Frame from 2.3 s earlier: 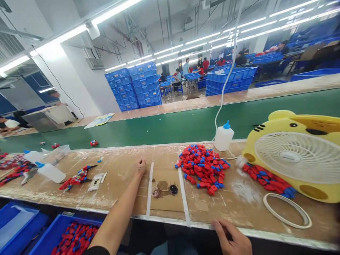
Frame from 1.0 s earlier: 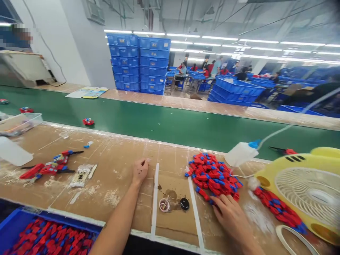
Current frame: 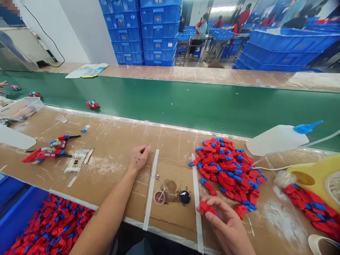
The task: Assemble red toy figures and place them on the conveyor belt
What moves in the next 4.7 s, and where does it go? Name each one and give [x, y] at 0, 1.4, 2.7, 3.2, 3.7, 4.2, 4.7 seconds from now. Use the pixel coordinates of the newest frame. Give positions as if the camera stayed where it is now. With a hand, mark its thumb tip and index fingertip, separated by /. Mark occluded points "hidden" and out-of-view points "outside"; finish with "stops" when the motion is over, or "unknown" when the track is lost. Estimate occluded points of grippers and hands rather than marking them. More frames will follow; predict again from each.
red toy robot body with black gun: [93, 105] [93, 105] [93, 105] [116, 106] [129, 146] [108, 157] [106, 163]
red toy arm with blue fist: [207, 208] [165, 191] hidden hidden hidden [105, 151] [101, 166]
left hand: [150, 147]/[146, 156] [151, 148]/[144, 157] [133, 131]/[134, 129] [120, 109]/[121, 106] [149, 148]/[156, 149] [151, 161]/[157, 167] [152, 171]/[163, 166]
right hand: [206, 210]/[207, 207] [191, 210]/[192, 210] unknown

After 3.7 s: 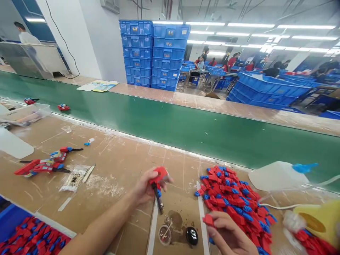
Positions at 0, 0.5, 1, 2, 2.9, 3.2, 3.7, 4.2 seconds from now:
red toy robot body with black gun: [159, 179] [140, 190] [134, 194] [166, 146] [191, 142] [197, 144] stops
red toy arm with blue fist: hidden [146, 187] [136, 200] [170, 149] [193, 141] [199, 142] stops
red toy arm with blue fist: hidden hidden hidden hidden hidden hidden [233, 189] [227, 248]
left hand: [158, 173]/[164, 174] [160, 189]/[165, 195] [161, 200]/[170, 194] [145, 159]/[150, 162] [151, 164]/[155, 169] [151, 164]/[154, 169] [150, 163]/[153, 168] [150, 163]/[152, 167]

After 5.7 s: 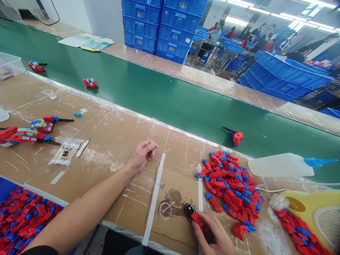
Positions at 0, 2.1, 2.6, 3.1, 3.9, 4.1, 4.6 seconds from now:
red toy robot body with black gun: [90, 84] [116, 87] [166, 145] [160, 172] [154, 177] [155, 185] [154, 187]
red toy arm with blue fist: [197, 220] hidden hidden [187, 183] [169, 189] [165, 203] [161, 204]
left hand: [155, 144]/[156, 148] [116, 86]/[117, 88] [155, 133]/[166, 136] [161, 164]/[167, 168] [164, 177]/[178, 160] [157, 194]/[179, 155] [160, 172]/[177, 154]

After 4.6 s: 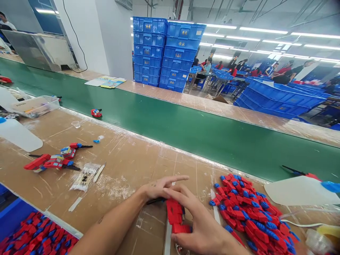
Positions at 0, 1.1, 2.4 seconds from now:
red toy robot body with black gun: [174, 210] [196, 144] [253, 163]
red toy arm with blue fist: [182, 229] [198, 142] [255, 162]
left hand: [175, 197]/[188, 179] [166, 162]/[165, 169] [168, 164]/[165, 171]
right hand: [178, 238]/[162, 193] [192, 143]/[195, 136] [217, 199]/[206, 192]

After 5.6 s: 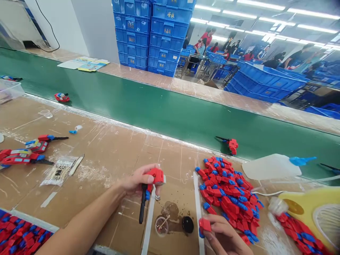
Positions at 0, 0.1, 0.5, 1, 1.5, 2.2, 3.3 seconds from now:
red toy robot body with black gun: [153, 178] [153, 179] [148, 182] [146, 185] [145, 196] [174, 166] [188, 133]
red toy arm with blue fist: hidden hidden [167, 189] [158, 188] [151, 216] [197, 178] [193, 130]
left hand: [154, 178]/[161, 177] [154, 177]/[158, 182] [155, 178]/[158, 185] [158, 182]/[162, 180] [150, 210]/[164, 163] [139, 151]/[146, 151] [138, 150]/[144, 152]

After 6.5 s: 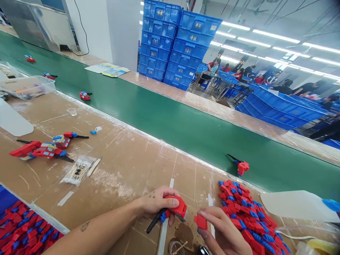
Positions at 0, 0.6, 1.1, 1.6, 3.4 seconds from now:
red toy robot body with black gun: [174, 208] [168, 207] [170, 225] [209, 150] hidden
red toy arm with blue fist: [201, 222] [184, 216] [177, 246] [211, 149] hidden
left hand: [178, 202]/[178, 207] [179, 208]/[181, 201] [166, 238]/[183, 183] [167, 172]/[165, 177] [124, 119]/[127, 115]
right hand: [202, 225]/[199, 215] [190, 222]/[182, 209] [178, 251]/[153, 206] [203, 153]/[205, 146] unknown

